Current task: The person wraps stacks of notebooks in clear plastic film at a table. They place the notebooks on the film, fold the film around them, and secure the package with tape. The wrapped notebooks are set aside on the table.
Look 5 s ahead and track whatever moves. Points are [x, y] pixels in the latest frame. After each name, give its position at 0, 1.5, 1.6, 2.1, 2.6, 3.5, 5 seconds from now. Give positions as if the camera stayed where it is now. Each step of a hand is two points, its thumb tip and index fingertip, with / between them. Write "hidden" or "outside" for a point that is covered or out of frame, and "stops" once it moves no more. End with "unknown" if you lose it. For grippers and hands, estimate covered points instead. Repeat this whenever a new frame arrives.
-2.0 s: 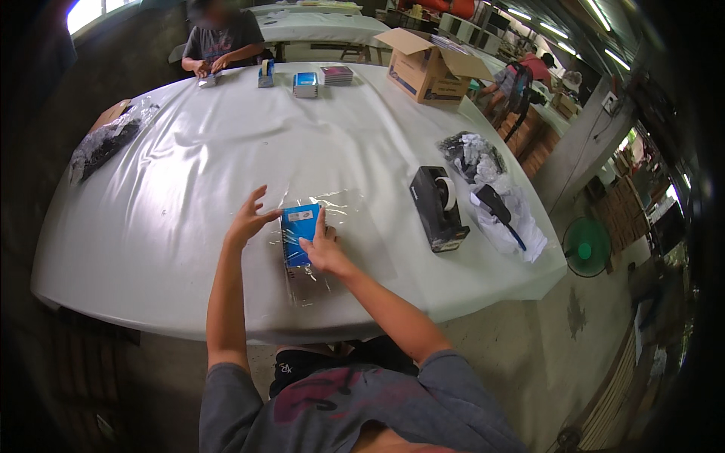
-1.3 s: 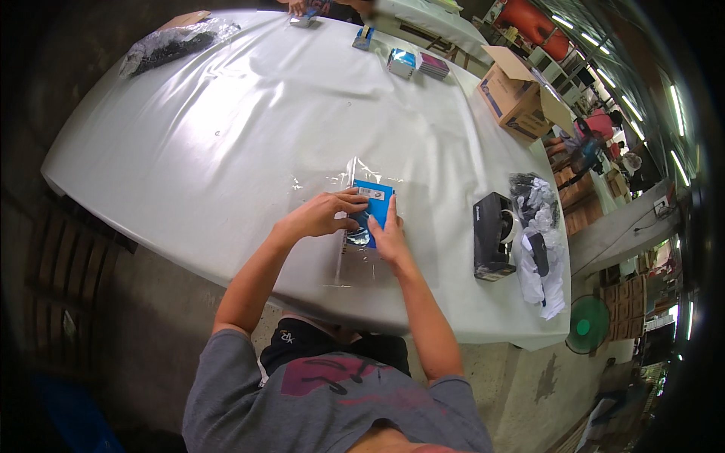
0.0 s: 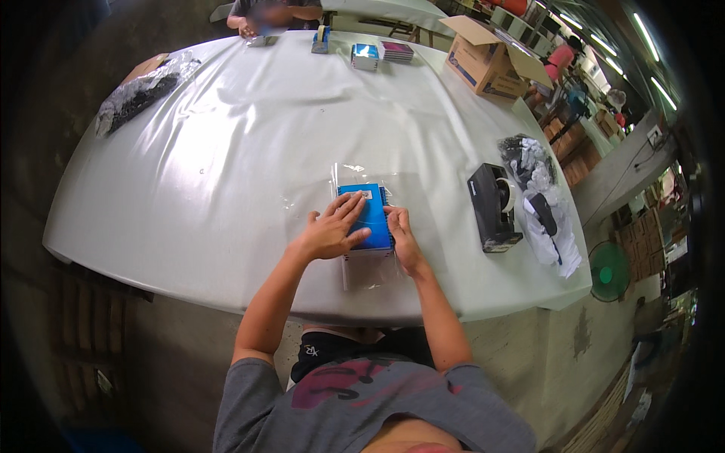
right hand: [386, 217]/[388, 200] [406, 244]/[426, 227] [404, 247]/[421, 223] [419, 224]/[425, 222] [418, 222]/[422, 220] [406, 222]/[428, 204] [376, 209]/[397, 184]

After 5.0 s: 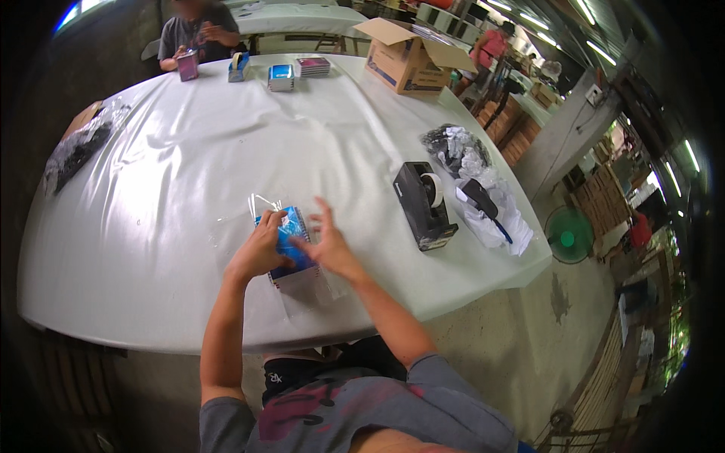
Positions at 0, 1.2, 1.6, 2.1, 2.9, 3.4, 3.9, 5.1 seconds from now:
left hand: [291, 265]/[286, 213] [287, 273]/[283, 230] [292, 263]/[274, 221] [298, 263]/[282, 222] [314, 265]/[291, 218] [287, 241]/[282, 222] [286, 248]/[278, 218] [283, 248]/[276, 218]
right hand: [302, 231]/[320, 201] [294, 236]/[258, 214] [294, 242]/[276, 228] [293, 244]/[293, 236] [293, 246]/[279, 228] [288, 248]/[244, 196] [345, 369]/[308, 344] [460, 234]/[457, 233]

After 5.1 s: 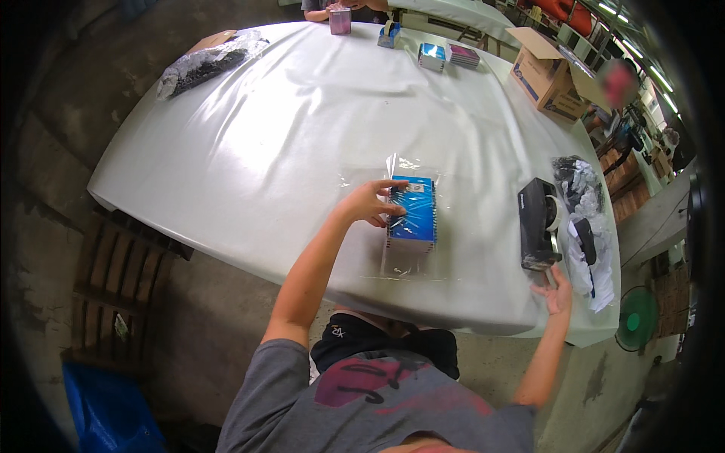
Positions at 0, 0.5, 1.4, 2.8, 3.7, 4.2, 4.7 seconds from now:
stack of blue spiral notebooks: [411, 212] [411, 211] [415, 208] [446, 253] [450, 259] stops
clear plastic film sheet: [409, 219] [410, 219] [413, 214] [449, 247] [452, 269] [456, 270] [447, 268]
left hand: [405, 212]/[406, 183] [403, 213]/[404, 182] [419, 234]/[381, 167] [442, 277]/[427, 218] [425, 282]/[456, 270] [430, 291]/[462, 274] [461, 222]/[470, 221]
right hand: [556, 266]/[553, 265] [448, 221]/[444, 195] [423, 212]/[445, 188] [453, 293]/[487, 225] [457, 289]/[474, 264] [454, 283]/[457, 261] [462, 283]/[457, 261]

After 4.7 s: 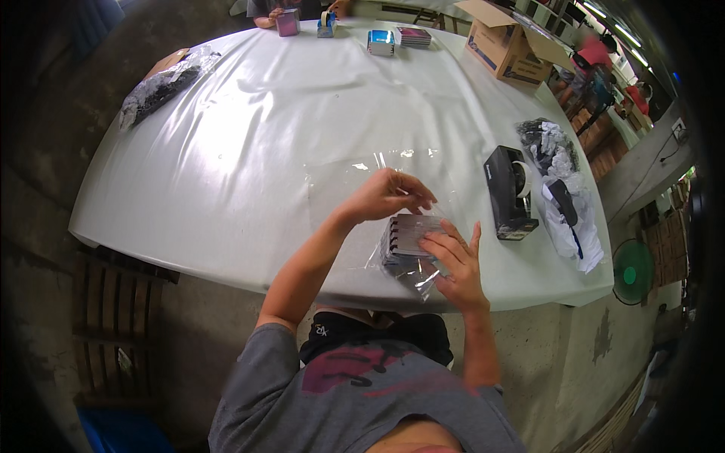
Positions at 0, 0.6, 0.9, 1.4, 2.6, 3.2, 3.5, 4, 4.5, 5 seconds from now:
clear plastic film sheet: [413, 251] [417, 240] [420, 242] [421, 249] [418, 243] stops
left hand: [420, 203]/[430, 200] [382, 262]/[403, 236] [385, 270]/[418, 248] [378, 279]/[428, 256] [410, 214]/[423, 188] [397, 176]/[405, 164] [378, 270]/[408, 244] [382, 281]/[425, 256] [390, 220]/[407, 190] [416, 184]/[434, 186]
right hand: [433, 265]/[422, 243] [428, 269]/[446, 238] [425, 278]/[443, 244] [432, 272]/[431, 242] [430, 269]/[424, 243] [431, 267]/[425, 241] [431, 276]/[461, 236] [429, 273]/[433, 241] [431, 264]/[426, 238] [431, 266]/[425, 238]

